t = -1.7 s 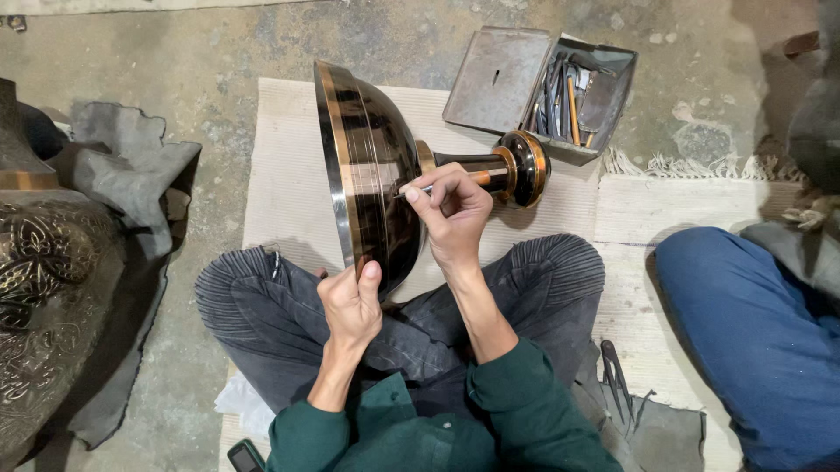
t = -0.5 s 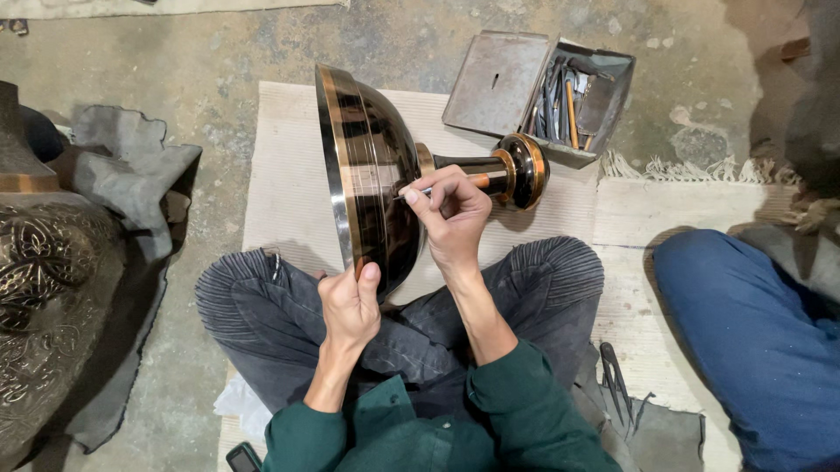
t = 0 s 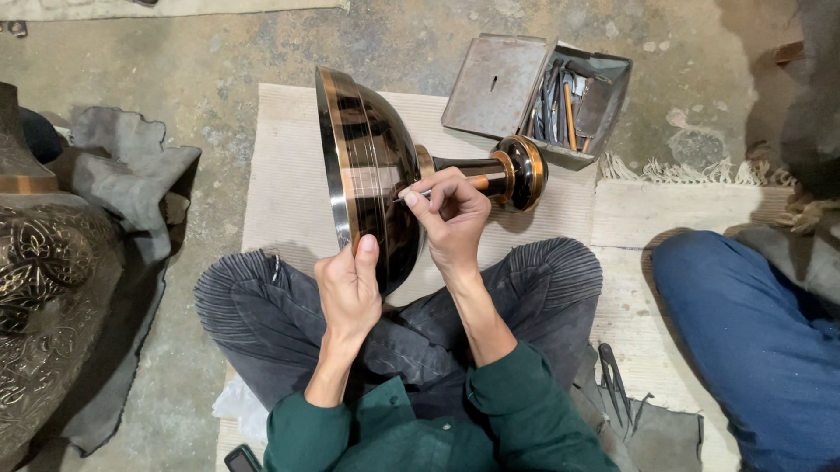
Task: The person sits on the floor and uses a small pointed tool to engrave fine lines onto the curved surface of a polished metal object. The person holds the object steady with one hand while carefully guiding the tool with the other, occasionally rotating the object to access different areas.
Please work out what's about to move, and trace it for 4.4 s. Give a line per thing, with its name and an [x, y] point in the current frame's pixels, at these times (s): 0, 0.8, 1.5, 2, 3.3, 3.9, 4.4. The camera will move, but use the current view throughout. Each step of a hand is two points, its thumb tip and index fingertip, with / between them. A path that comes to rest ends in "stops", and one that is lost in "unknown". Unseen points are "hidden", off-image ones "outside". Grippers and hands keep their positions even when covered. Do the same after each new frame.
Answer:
left hand: [369, 235]/[373, 260] [373, 263]/[376, 278] [380, 262]/[381, 261] [373, 259]/[374, 273] [370, 252]/[372, 275] [369, 229]/[371, 259] [375, 264]/[376, 280]

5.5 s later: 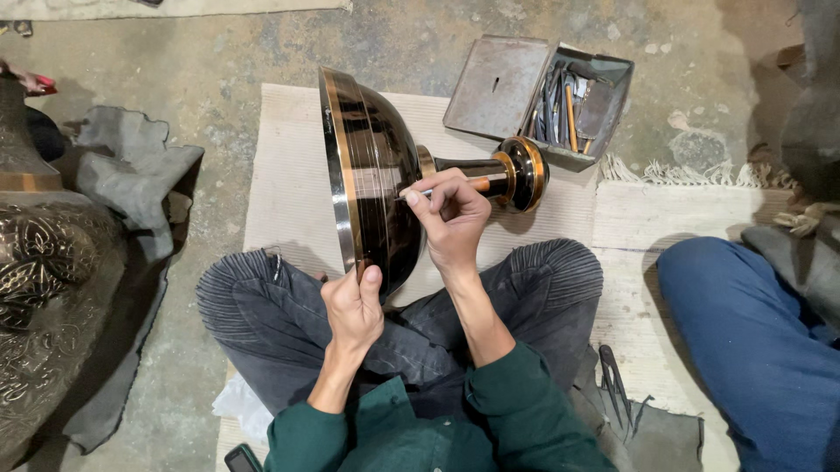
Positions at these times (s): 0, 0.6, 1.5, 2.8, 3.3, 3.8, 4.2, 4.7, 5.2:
polished dark metal bowl with stem and gold trim: [398, 176] [395, 176] [398, 188] [400, 200] [417, 224] [421, 240] [493, 272] [490, 287] [473, 273]
orange-handled engraving tool: [445, 189] [445, 193] [477, 240] [584, 233] [561, 216] [575, 230] [712, 351] [699, 364] [532, 272]
left hand: [376, 263]/[374, 283] [371, 245]/[374, 269] [373, 238]/[368, 265] [381, 179]/[384, 205] [407, 219]/[406, 204] [375, 261]/[379, 280] [406, 322]/[409, 337] [419, 302]/[417, 323] [416, 298]/[424, 311]
right hand: [410, 195]/[433, 211] [410, 198]/[435, 215] [449, 247]/[474, 259] [597, 207]/[598, 196] outside [566, 207]/[573, 205] [715, 318]/[721, 304] [649, 341]/[719, 306] [494, 261]/[524, 228]

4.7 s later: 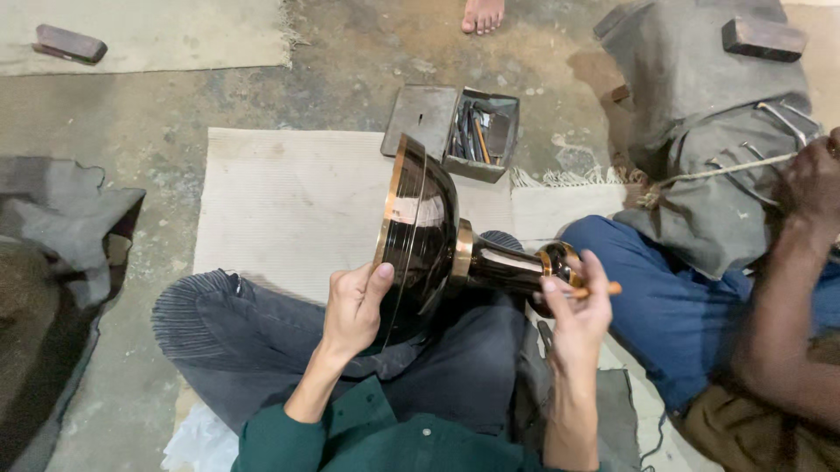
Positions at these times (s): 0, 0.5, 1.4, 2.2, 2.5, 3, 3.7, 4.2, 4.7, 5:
polished dark metal bowl with stem and gold trim: [438, 246] [424, 238] [422, 225] stops
orange-handled engraving tool: [581, 292] [467, 233] [463, 233] [462, 231] [465, 232] [464, 232] [464, 229] [463, 226] [462, 226] [462, 216]
left hand: [385, 263]/[380, 290] [382, 261]/[385, 278] [383, 258]/[388, 271] [385, 282]/[385, 292] [387, 300]/[383, 304] [385, 301]/[380, 311] [387, 286]/[382, 299] [381, 299]/[377, 315] [384, 280]/[382, 293] [383, 289]/[379, 303]
right hand: [549, 282]/[586, 252] [438, 229]/[457, 202] [434, 229]/[444, 231] [433, 227]/[448, 241] [435, 227]/[450, 242] [433, 227]/[450, 245] [432, 224]/[451, 243] [430, 222]/[451, 242] [429, 223]/[449, 242] [431, 211]/[449, 231]

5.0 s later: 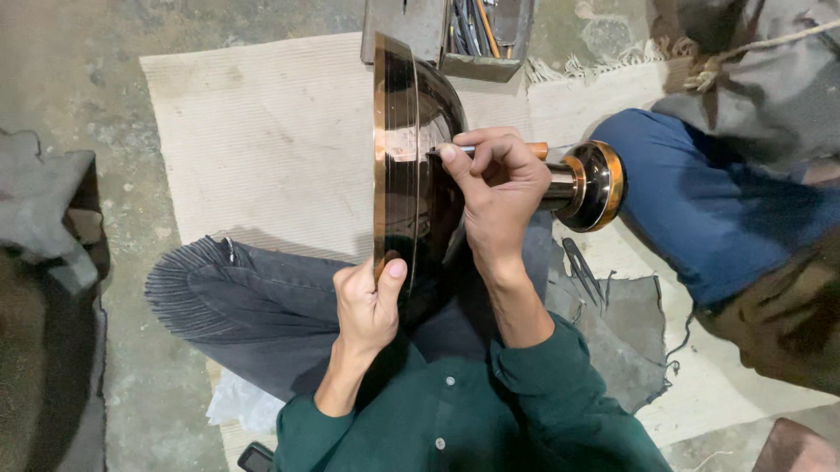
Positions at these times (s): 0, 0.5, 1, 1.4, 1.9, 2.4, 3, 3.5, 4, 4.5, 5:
orange-handled engraving tool: [490, 151] [490, 153] [490, 160] [492, 165] [491, 177] [488, 186] [488, 197] [487, 207] [486, 214] [487, 215] [483, 161]
left hand: [400, 258]/[397, 269] [401, 259]/[401, 269] [401, 256]/[399, 273] [402, 255]/[402, 269] [402, 252]/[402, 263] [399, 250]/[400, 265] [398, 248]/[399, 261] [398, 246]/[402, 257] [397, 244]/[400, 257] [405, 265]/[399, 267] [402, 239]/[402, 252]
right hand: [447, 150]/[474, 173] [447, 151]/[475, 177] [446, 158]/[477, 183] [448, 165]/[479, 191] [448, 177]/[477, 202] [446, 186]/[473, 214] [445, 196]/[472, 223] [446, 206]/[471, 233] [443, 212]/[471, 240] [446, 213]/[471, 242] [442, 160]/[473, 186]

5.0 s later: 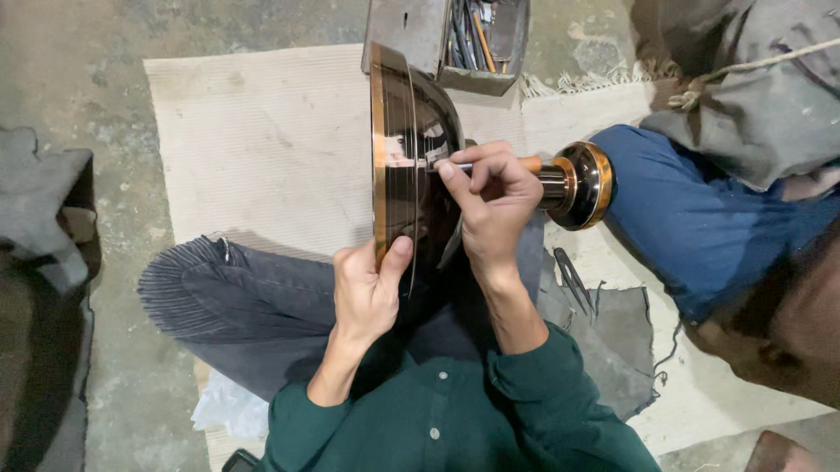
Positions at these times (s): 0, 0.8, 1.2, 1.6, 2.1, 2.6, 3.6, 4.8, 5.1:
orange-handled engraving tool: [486, 167] [485, 155] [488, 162] [487, 166] [489, 178] [490, 180] [494, 189] [490, 191] [489, 198]
left hand: [405, 239]/[404, 252] [408, 224]/[409, 236] [406, 223]/[410, 238] [407, 220]/[414, 224] [408, 219]/[408, 241] stops
right hand: [447, 164]/[475, 190] [446, 154]/[473, 179] [446, 162]/[474, 187] [445, 166]/[476, 192] [448, 179]/[475, 206] [448, 178]/[473, 205] [454, 188]/[482, 216] [451, 192]/[479, 218] [450, 199]/[479, 225]

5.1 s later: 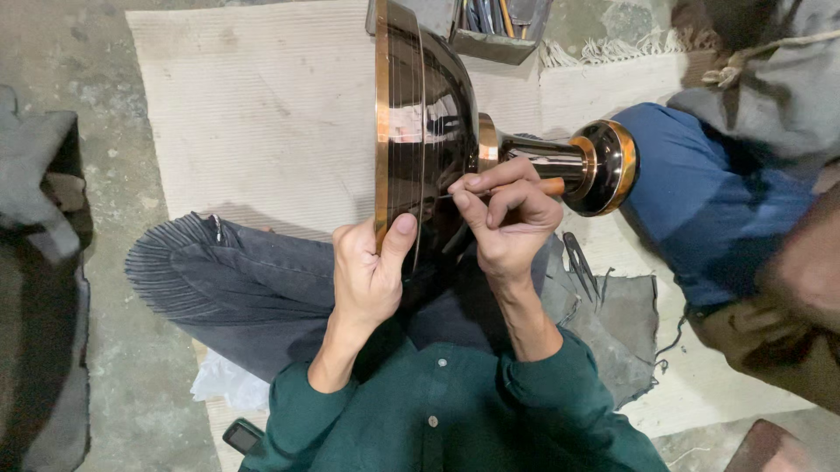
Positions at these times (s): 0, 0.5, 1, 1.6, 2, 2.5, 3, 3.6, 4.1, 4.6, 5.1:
orange-handled engraving tool: [503, 191] [503, 196] [504, 200] [502, 201] [501, 176] [499, 177] [497, 184] [497, 196] [495, 206] [492, 210] [491, 220]
left hand: [411, 213]/[413, 229] [412, 213]/[416, 225] [413, 212]/[415, 227] [411, 211]/[413, 225] [403, 239]/[398, 258] [400, 234]/[395, 256] [400, 231]/[396, 255] [402, 224]/[401, 245] [400, 222]/[404, 237] stops
right hand: [460, 192]/[491, 221] [459, 196]/[490, 227] [458, 201]/[491, 230] [457, 203]/[490, 233] [456, 174]/[485, 205] [454, 176]/[483, 206] [450, 183]/[479, 215] [451, 195]/[479, 227] [448, 207]/[480, 237] [449, 208]/[478, 241] [445, 217]/[476, 249]

